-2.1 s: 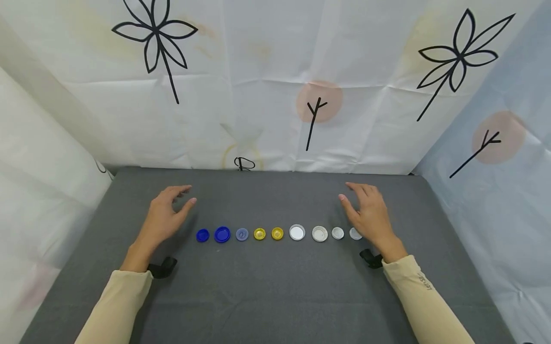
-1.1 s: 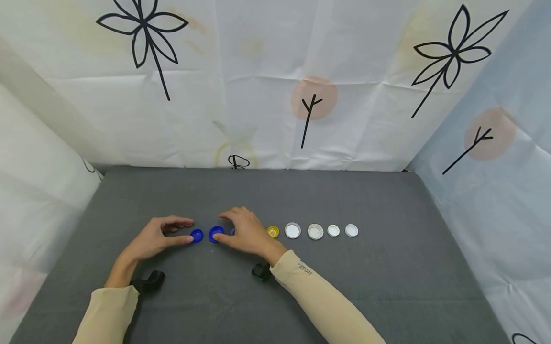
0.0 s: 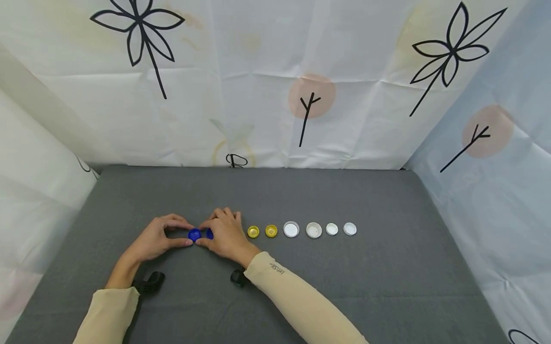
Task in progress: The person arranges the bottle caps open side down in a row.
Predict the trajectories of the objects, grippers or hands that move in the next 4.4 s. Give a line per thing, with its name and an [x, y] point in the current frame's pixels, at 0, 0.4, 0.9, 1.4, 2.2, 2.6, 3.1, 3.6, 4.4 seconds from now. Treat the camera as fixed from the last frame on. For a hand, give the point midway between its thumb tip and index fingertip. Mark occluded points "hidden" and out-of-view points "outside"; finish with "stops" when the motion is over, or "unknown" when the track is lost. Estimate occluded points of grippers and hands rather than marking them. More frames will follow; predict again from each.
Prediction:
small dark blue bottle cap: [195, 235] [198, 226] [231, 215] [266, 212] [275, 212] [276, 212] [276, 207] [273, 210] [257, 202]
left hand: [190, 238] [195, 230] [228, 218] [262, 215] [270, 214] [270, 212] [271, 211] [271, 213] [256, 205]
right hand: [195, 237] [197, 229] [230, 218] [266, 215] [276, 214] [277, 213] [278, 211] [276, 212] [257, 204]

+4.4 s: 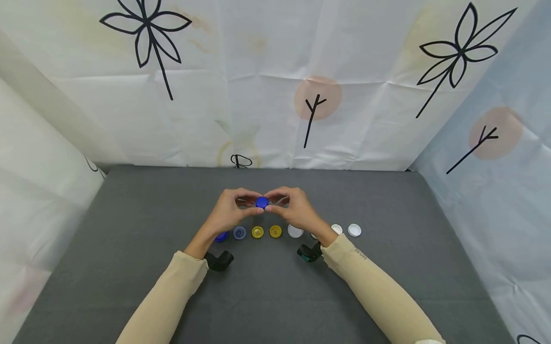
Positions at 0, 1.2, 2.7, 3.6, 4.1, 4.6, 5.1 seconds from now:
small dark blue bottle cap: [262, 203] [221, 197] [222, 202] stops
large dark blue bottle cap: [221, 235] [221, 235] [221, 235] [223, 230] [241, 220] [270, 214] [281, 213]
left hand: [261, 206] [219, 198] [212, 224] [217, 231] [234, 221] [264, 216] [275, 215]
right hand: [262, 205] [220, 198] [222, 229] [221, 231] [241, 221] [269, 216] [281, 215]

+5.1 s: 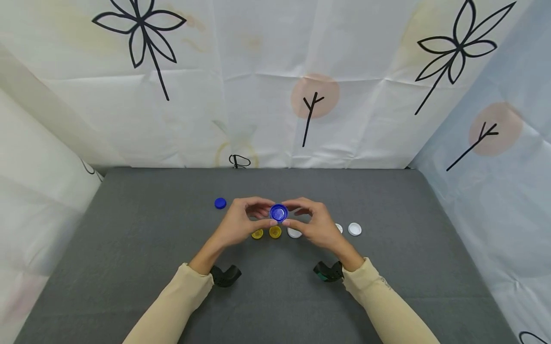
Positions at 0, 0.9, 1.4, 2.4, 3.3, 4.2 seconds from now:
large dark blue bottle cap: [279, 213] [280, 211] [280, 208] [255, 202] [236, 202] [236, 202]
left hand: [274, 216] [274, 210] [274, 211] [252, 205] [233, 203] [227, 203]
right hand: [280, 215] [284, 212] [284, 211] [256, 205] [236, 203] [238, 205]

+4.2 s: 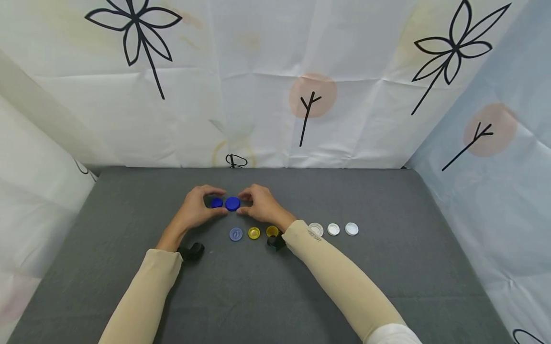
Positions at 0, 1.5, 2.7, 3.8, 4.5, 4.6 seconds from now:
translucent light blue bottle cap: [236, 234] [243, 224] [271, 214] [265, 209] [252, 200] [250, 201]
left hand: [224, 203] [240, 227] [265, 216] [263, 212] [250, 204] [248, 204]
right hand: [235, 205] [243, 226] [274, 215] [266, 212] [251, 203] [250, 203]

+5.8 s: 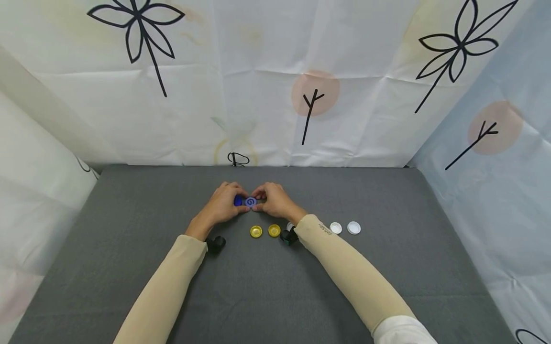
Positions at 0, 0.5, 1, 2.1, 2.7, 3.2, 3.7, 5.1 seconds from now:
yellow bottle cap: [256, 231] [256, 231] [256, 231] [263, 219] [274, 213] [275, 210] [274, 209] [265, 200]
left hand: [247, 203] [245, 208] [252, 231] [261, 223] [268, 216] [268, 213] [271, 213] [263, 204]
right hand: [250, 204] [254, 209] [258, 229] [263, 222] [274, 216] [276, 212] [276, 212] [264, 203]

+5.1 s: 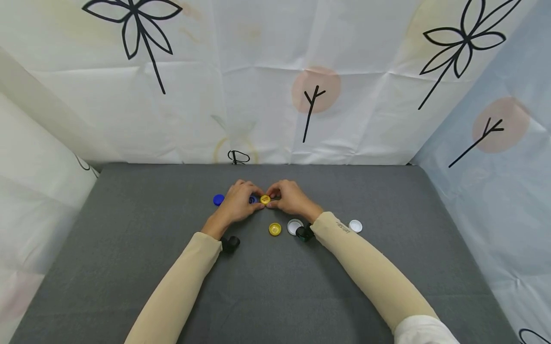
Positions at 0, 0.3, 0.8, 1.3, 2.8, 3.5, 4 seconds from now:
yellow bottle cap: [275, 228] [275, 228] [275, 228] [275, 228] [279, 213] [280, 208] [280, 204]
left hand: [264, 202] [264, 202] [262, 202] [268, 223] [275, 216] [274, 207] [275, 205]
right hand: [264, 202] [264, 202] [267, 202] [274, 223] [278, 217] [281, 209] [283, 206]

